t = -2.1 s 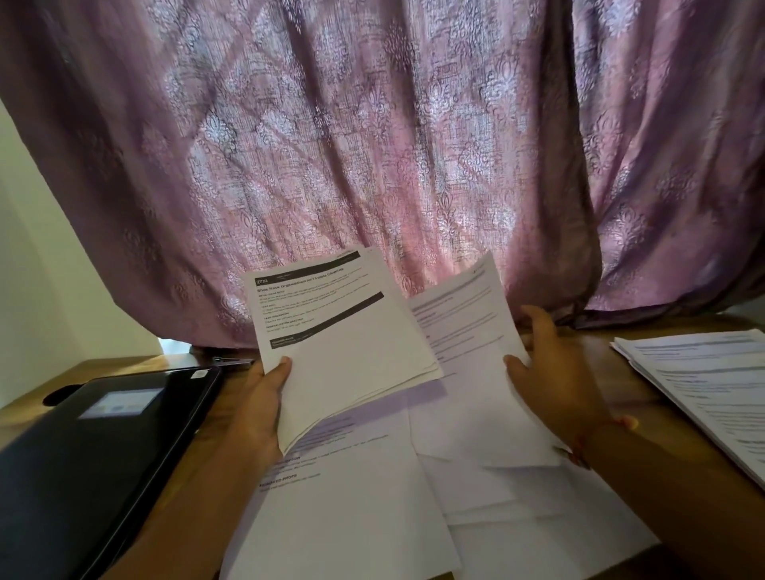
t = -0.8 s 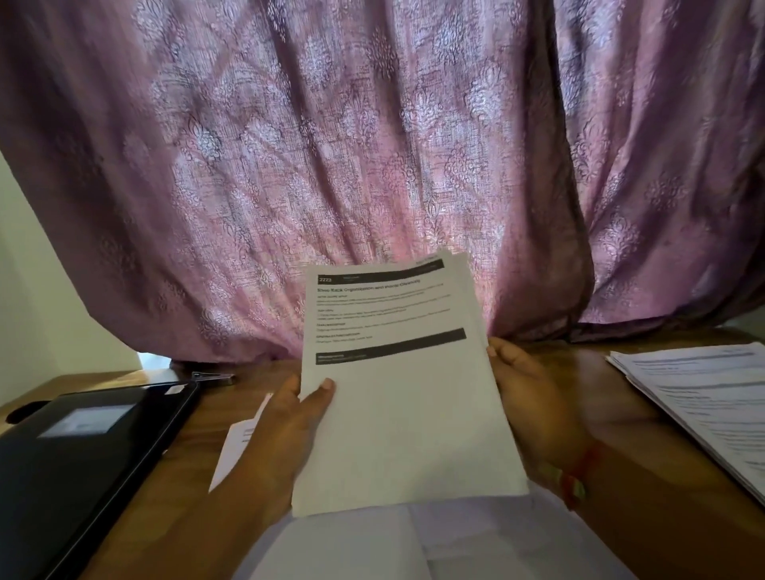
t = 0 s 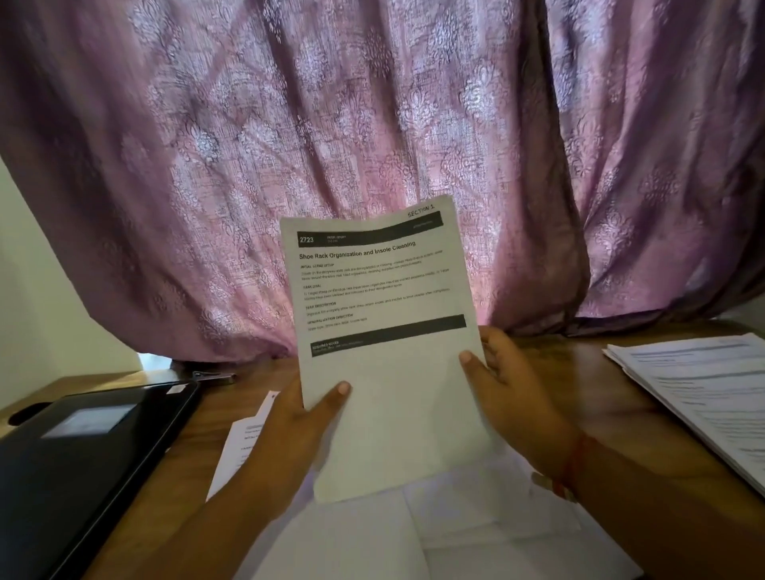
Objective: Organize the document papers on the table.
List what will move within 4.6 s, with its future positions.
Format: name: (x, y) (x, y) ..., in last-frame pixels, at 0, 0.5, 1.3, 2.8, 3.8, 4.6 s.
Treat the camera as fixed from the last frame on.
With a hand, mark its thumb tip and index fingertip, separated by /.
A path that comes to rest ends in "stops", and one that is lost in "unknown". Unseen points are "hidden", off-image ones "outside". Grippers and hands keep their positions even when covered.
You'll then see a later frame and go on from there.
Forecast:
paper stack with black bands: (388, 347) (275, 336) (272, 347) (319, 342) (382, 331) (383, 343)
printed white sheet: (341, 538) (341, 538) (363, 516) (447, 339) hidden hidden
left hand: (345, 386)/(342, 360) (259, 366)/(262, 354) (256, 372)/(257, 363) (280, 363)/(283, 360) (330, 366)/(311, 340) (333, 377)/(321, 353)
right hand: (463, 352)/(452, 337) (374, 494)/(359, 455) (392, 478)/(417, 451) (487, 357)/(477, 354) (461, 356)/(454, 327) (460, 358)/(463, 324)

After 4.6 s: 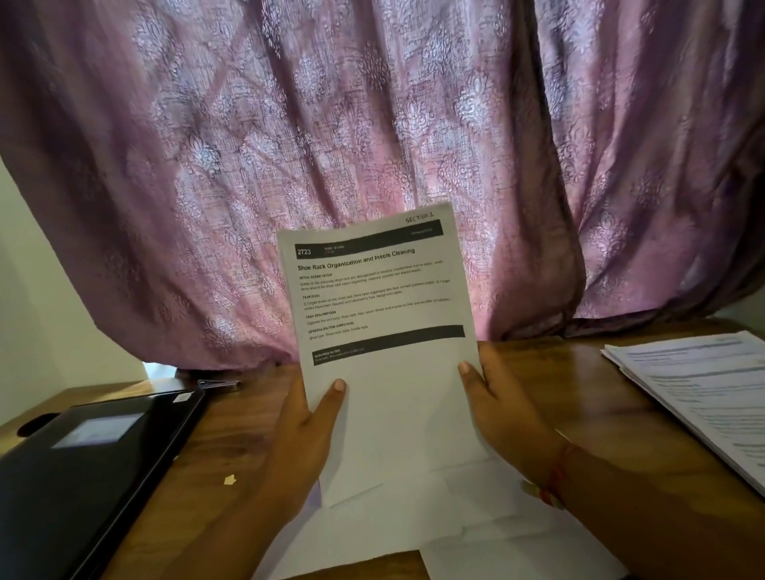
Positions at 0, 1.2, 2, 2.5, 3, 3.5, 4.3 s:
paper stack with black bands: (385, 347) outside outside stops
paper stack with grey header: (365, 526) (365, 526) (365, 526) (365, 526) (350, 495) (347, 502) (367, 481)
printed white sheet: hidden (483, 397) (483, 397) (483, 397) (483, 397) (483, 397) (472, 407)
printed sheet with bold title: (437, 405) (437, 405) (437, 405) (437, 405) (437, 405) (436, 418) outside
left hand: (338, 381)/(325, 358) outside (716, 443)/(676, 400) (440, 424)/(422, 383) (348, 438)/(325, 413) (352, 442)/(335, 416) (314, 419)/(302, 402)
right hand: (460, 360)/(463, 327) outside outside (478, 454)/(485, 415) (434, 462)/(465, 423) (434, 474)/(455, 435) (455, 439)/(453, 425)

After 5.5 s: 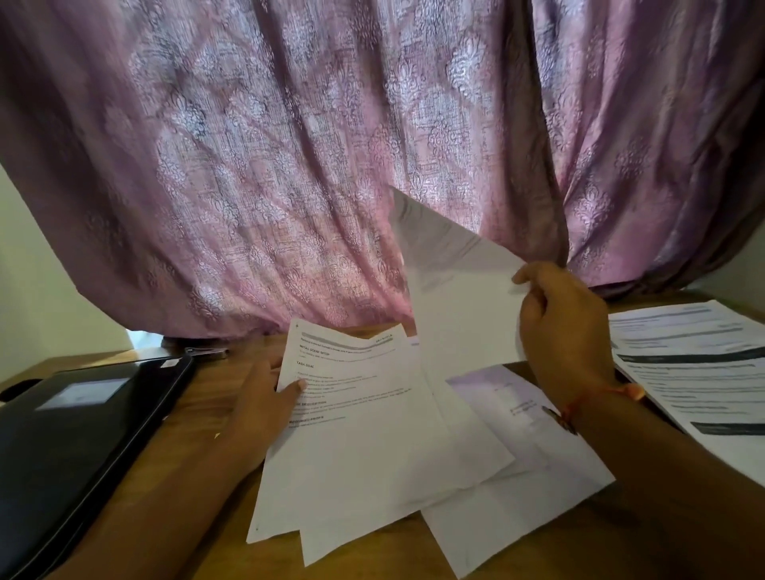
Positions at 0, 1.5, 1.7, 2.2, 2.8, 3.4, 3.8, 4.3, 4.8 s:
paper stack with grey header: (359, 431) (338, 373) (347, 371) (298, 331) (290, 338) (301, 344) (309, 351) (322, 346) (354, 364)
printed sheet with bold title: (353, 532) (353, 532) (353, 532) (353, 532) (353, 532) (379, 440) (382, 442) (429, 313) hidden
left hand: (303, 378)/(293, 365) (269, 346)/(273, 346) (278, 344)/(282, 341) (272, 350)/(274, 339) (261, 349)/(259, 344) (263, 353)/(264, 345) (263, 350)/(261, 341) (270, 343)/(269, 333) (292, 354)/(302, 338)
right hand: (537, 284)/(518, 275) (416, 344)/(401, 352) (424, 361)/(409, 346) (442, 361)/(448, 357) (432, 413)/(448, 380) (418, 430)/(440, 372) (434, 406)/(442, 383) (472, 336)/(454, 332) (438, 339)/(422, 349)

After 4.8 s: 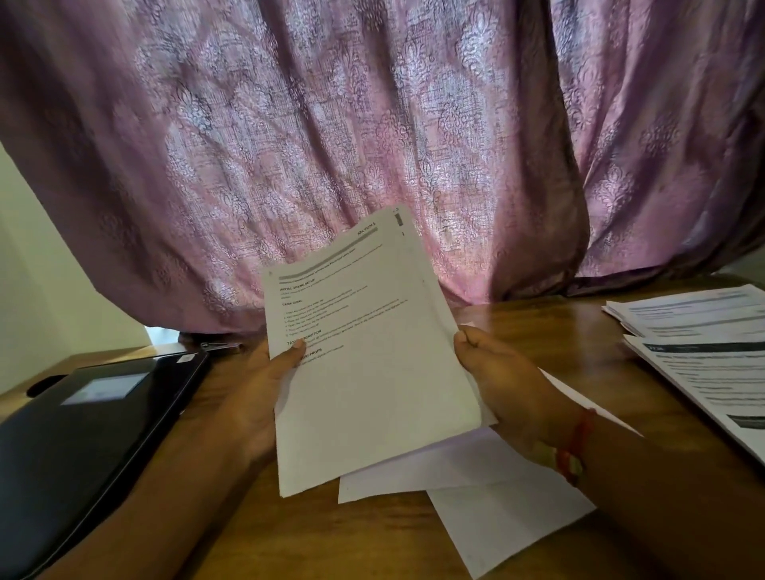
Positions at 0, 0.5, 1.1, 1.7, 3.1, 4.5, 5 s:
paper stack with grey header: (365, 359) (328, 348) (347, 356) (368, 376) (390, 373) (394, 286) (409, 332)
printed white sheet: (436, 466) (433, 427) (450, 359) hidden hidden hidden hidden
left hand: (303, 348)/(313, 332) (280, 347)/(278, 338) (290, 344)/(293, 331) (308, 356)/(310, 339) (327, 346)/(331, 325) (341, 342)/(348, 322) (353, 361)/(356, 336)
right hand: (451, 332)/(435, 342) (454, 403)/(480, 365) (469, 339)/(459, 336) (474, 335)/(461, 350) (466, 302)/(436, 315) (477, 312)/(466, 296) (483, 332)/(475, 318)

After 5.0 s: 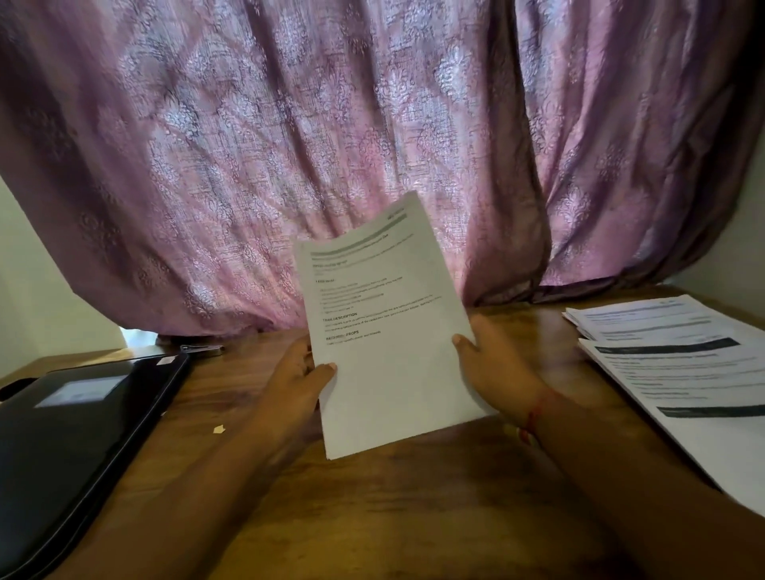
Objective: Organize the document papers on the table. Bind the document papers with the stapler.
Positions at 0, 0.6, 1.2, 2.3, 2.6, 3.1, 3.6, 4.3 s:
paper stack with grey header: (388, 335) (510, 410) (581, 450) (578, 466) stops
small blue and silver stapler: (202, 349) (202, 349) (202, 349) (202, 349) (202, 349) (202, 349) (194, 348) (256, 324)
left hand: (336, 362)/(339, 339) (436, 424)/(455, 412) (494, 457)/(508, 448) (440, 409)/(413, 367) (299, 396)/(275, 356) (181, 370)/(154, 353) (197, 382)/(173, 359) (216, 372)/(205, 343)
right hand: (455, 335)/(449, 323) (590, 380)/(590, 372) (701, 433)/(696, 411) (522, 387)/(550, 327) (346, 372)/(372, 322) (206, 358)/(227, 342) (202, 360)/(205, 343) (276, 319)/(273, 314)

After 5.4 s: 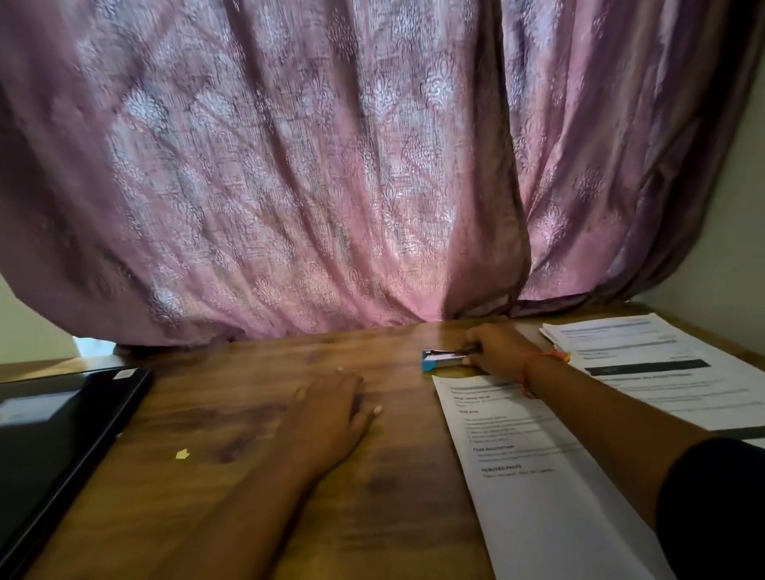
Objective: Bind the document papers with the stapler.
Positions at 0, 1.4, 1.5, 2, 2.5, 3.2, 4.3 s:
paper stack with grey header: (544, 478) (565, 487) (567, 485) (451, 407) (357, 389) (347, 337) (307, 299)
left hand: (379, 398)/(366, 373) (445, 430)/(431, 415) (447, 429)/(431, 420) (380, 385)/(381, 367) (291, 369)/(299, 361) (303, 366)/(308, 350) (280, 375)/(278, 355)
right hand: (464, 363)/(460, 361) (518, 397)/(511, 365) (517, 390)/(511, 362) (441, 304)/(452, 294) (391, 302)/(439, 290) (399, 335)/(399, 318) (376, 358)/(367, 347)

